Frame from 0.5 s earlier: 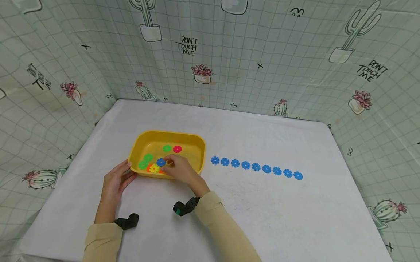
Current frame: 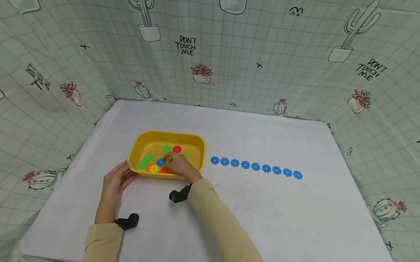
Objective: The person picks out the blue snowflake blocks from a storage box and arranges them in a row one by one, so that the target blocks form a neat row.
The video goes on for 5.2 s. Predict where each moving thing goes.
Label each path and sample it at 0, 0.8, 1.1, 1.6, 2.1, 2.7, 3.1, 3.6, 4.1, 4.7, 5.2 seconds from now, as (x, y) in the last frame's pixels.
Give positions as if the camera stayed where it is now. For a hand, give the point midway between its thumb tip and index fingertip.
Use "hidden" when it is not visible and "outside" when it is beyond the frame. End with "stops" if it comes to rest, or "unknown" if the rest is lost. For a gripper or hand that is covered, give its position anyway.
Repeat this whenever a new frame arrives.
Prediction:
blue snowflake block: (161, 162) (162, 163) (162, 164) (163, 165) (165, 166) (175, 155) (189, 157) (219, 162) (249, 165) (278, 170) (299, 175)
right hand: (165, 162) (163, 163) (164, 163) (166, 163) (171, 164) (180, 156) (195, 158) (224, 163) (253, 165) (282, 171) (303, 175)

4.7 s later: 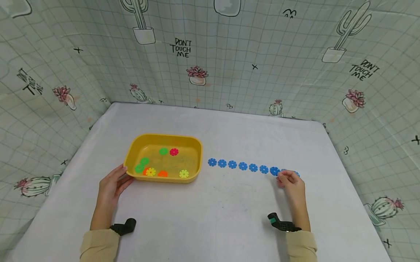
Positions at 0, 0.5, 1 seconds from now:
blue snowflake block: (275, 171) (296, 175) (310, 179)
right hand: (279, 171) (300, 175) (313, 179)

